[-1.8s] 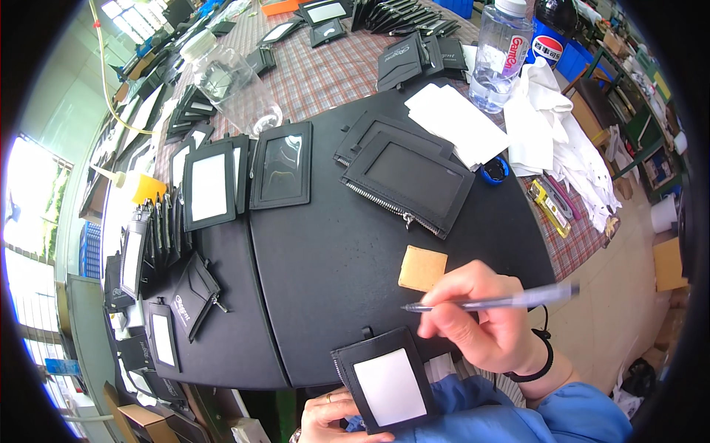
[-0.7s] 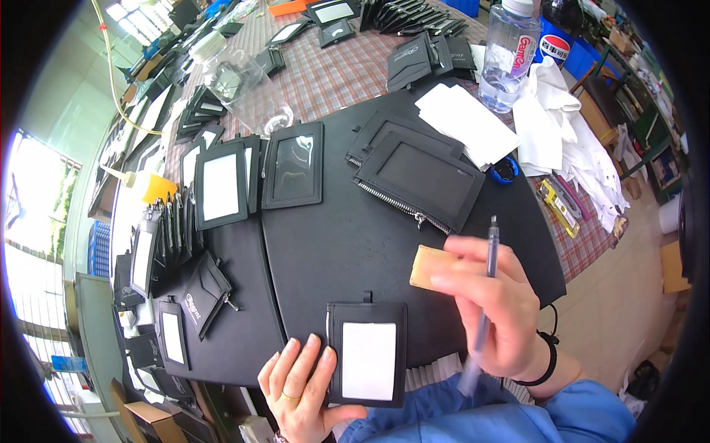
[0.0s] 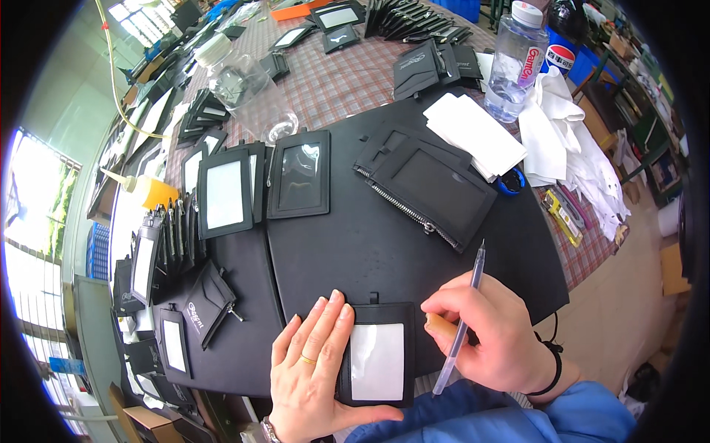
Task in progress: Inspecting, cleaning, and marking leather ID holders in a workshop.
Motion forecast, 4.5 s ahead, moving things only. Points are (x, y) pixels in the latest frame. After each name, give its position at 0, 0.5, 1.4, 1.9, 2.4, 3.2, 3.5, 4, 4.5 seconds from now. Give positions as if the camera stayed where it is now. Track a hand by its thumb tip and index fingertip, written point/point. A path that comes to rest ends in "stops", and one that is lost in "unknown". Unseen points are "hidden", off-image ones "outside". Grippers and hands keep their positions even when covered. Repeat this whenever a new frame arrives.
black ID holder with white card: (376, 354) (377, 356) (374, 355) (373, 344) (365, 345) stops
clear ballpoint pen: (461, 321) (452, 327) (451, 327) (466, 294) (481, 345) (486, 414) (464, 431) (520, 379) (544, 340)
tan rubber eraser block: (439, 328) (426, 328) (428, 325) (439, 291) (434, 344) (433, 415) (409, 425) (474, 393) (502, 345)
left hand: (406, 417)/(347, 312) (409, 409)/(349, 311) (402, 406)/(342, 308) (396, 381)/(336, 298) (306, 398)/(297, 399) (381, 403)/(384, 405) (369, 409)/(372, 411) (265, 423)/(280, 424) (422, 434)/(429, 427)
right hand: (430, 329)/(436, 307) (421, 333)/(423, 317) (422, 331)/(426, 319) (433, 295)/(437, 274) (434, 353)/(437, 330) (429, 419)/(434, 404) (414, 427)/(418, 423) (498, 389)/(468, 367) (526, 323)/(501, 310)

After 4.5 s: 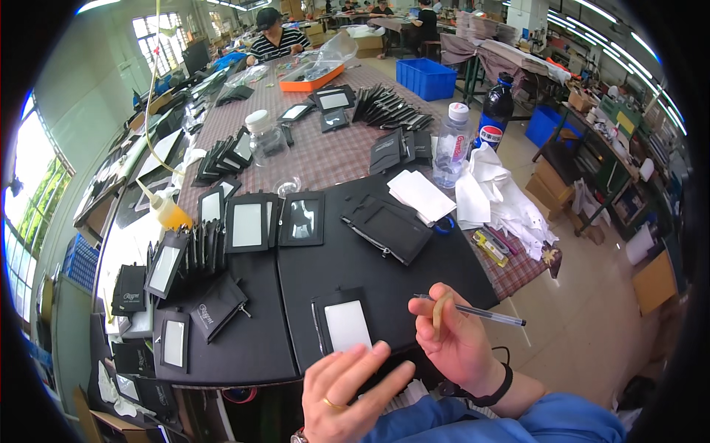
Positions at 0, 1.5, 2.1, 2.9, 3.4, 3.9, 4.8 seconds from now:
black ID holder with white card: (344, 323) (266, 325) (213, 331) (211, 336) (210, 340) (211, 345) (203, 352)
clear ballpoint pen: (470, 310) (450, 306) (461, 302) (459, 297) (458, 301) stops
tan rubber eraser block: (439, 315) (431, 259) hidden hidden hidden hidden hidden
left hand: (394, 391)/(397, 365) (244, 365)/(251, 317) (187, 358)/(232, 319) unknown
right hand: (454, 299)/(435, 292) (435, 285)/(439, 272) (453, 276)/(452, 266) (452, 272)/(448, 259) (451, 273)/(447, 261) stops

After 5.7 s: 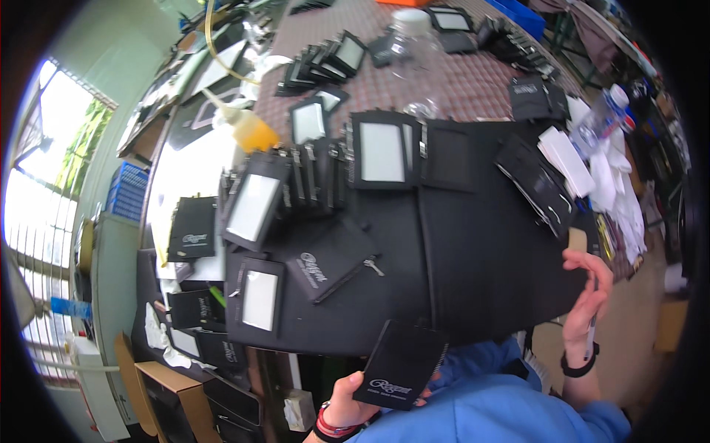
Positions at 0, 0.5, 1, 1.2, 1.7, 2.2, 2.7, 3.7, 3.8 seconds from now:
black ID holder with white card: (402, 364) (395, 362) (393, 362) (393, 361) (394, 361) (401, 359) (415, 356) (398, 355) (396, 354)
clear ballpoint pen: (591, 327) (511, 333) (506, 342) (504, 343) (504, 343) (513, 330) (521, 323) (466, 368) (460, 366)
left hand: (356, 369)/(414, 351) (347, 363)/(410, 351) (341, 364)/(408, 351) (340, 363)/(408, 351) (341, 361)/(409, 350) (359, 365)/(418, 349) (373, 369)/(435, 343) (359, 354)/(423, 343) (356, 353)/(420, 342)
right hand: (605, 298)/(582, 258) (469, 332)/(474, 330) (464, 338)/(471, 336) (462, 336)/(469, 336) (463, 337)/(471, 336) (473, 327)/(478, 327) (491, 313)/(496, 312) (447, 364)/(443, 355) (441, 364)/(437, 355)

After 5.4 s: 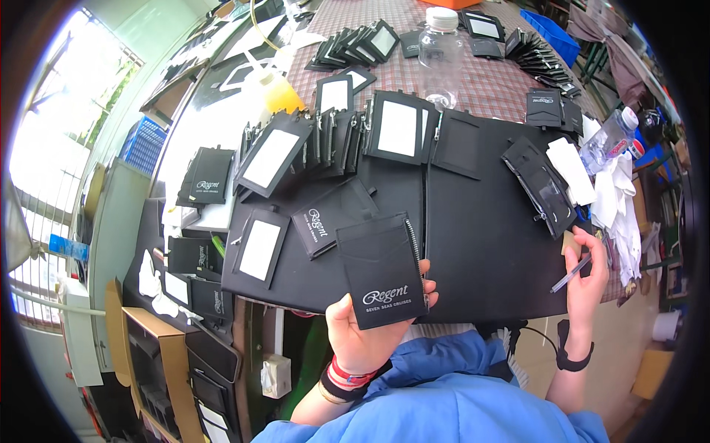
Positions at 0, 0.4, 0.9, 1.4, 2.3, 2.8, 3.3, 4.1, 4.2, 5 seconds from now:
clear ballpoint pen: (575, 269) (578, 272) (489, 343) (457, 328) (454, 329) (487, 304) (510, 291) stops
right hand: (572, 250)/(579, 240) (580, 247)/(586, 235) (450, 344)/(439, 326) (400, 325)/(411, 320) (399, 325)/(408, 320) (446, 307)/(456, 300) (471, 288)/(480, 288) (467, 286)/(474, 288) stops

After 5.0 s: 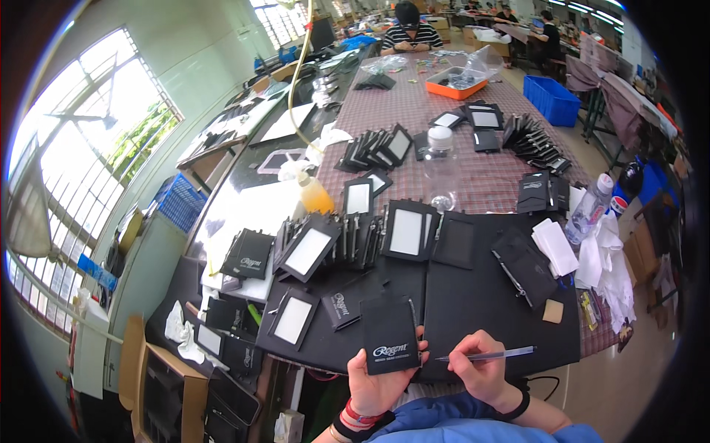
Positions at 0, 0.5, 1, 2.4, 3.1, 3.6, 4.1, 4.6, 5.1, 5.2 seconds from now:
black ID holder with white card: (390, 334) (385, 340) (422, 357) (443, 359) (425, 360) (314, 339) (301, 168) (354, 199) stops
clear ballpoint pen: (486, 356) (486, 358) (555, 327) (481, 384) (544, 337) (549, 342) stops
tan rubber eraser block: (552, 311) (552, 311) (548, 308) (471, 372) (545, 311) stops
left hand: (361, 347)/(404, 323) (354, 351)/(396, 328) (392, 344)/(395, 333) (451, 377)/(439, 333) (403, 390)/(416, 353) (275, 324)/(290, 337) (282, 190)/(289, 182) (337, 196)/(336, 194) (412, 376)/(437, 349) (421, 376)/(442, 349)
right hand: (452, 355)/(457, 356) (456, 351)/(452, 343) (550, 316)/(559, 303) (468, 378)/(478, 374) (545, 319)/(553, 306) (545, 327)/(549, 321) (549, 325)/(550, 319) (548, 328)/(549, 320) (542, 331)/(544, 325) (542, 330)/(545, 325)

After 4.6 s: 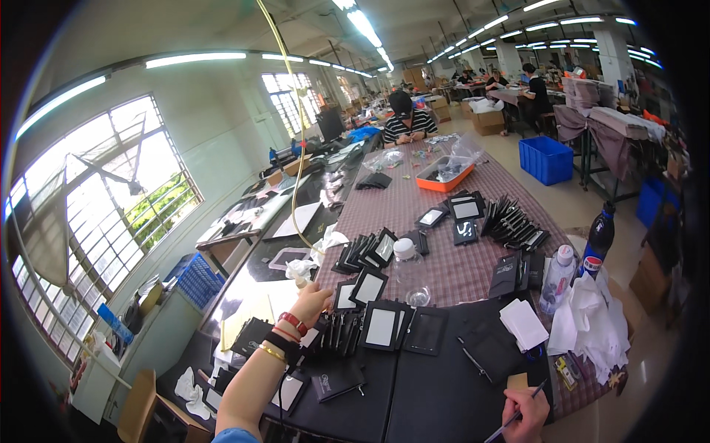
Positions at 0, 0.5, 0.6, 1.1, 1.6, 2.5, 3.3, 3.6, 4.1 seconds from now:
clear ballpoint pen: (516, 412) (512, 415) (513, 414) (510, 414) (506, 412) (575, 372) hidden hidden hidden
black ID holder with empty window: (490, 351) (490, 351) (490, 351) (490, 351) (487, 350) (416, 418) stops
left hand: (333, 294)/(333, 291) (361, 430)/(391, 415) (370, 432)/(397, 416) (370, 347)/(361, 347) (478, 353)/(454, 324) outside/(384, 391) outside/(380, 386) stops
right hand: (514, 398)/(512, 392) (509, 401)/(508, 396) (509, 400)/(509, 396) (505, 402)/(508, 398) (503, 401)/(505, 398) (558, 382)/(562, 399) (447, 414)/(448, 392) (446, 420)/(443, 398) (443, 423)/(443, 398)

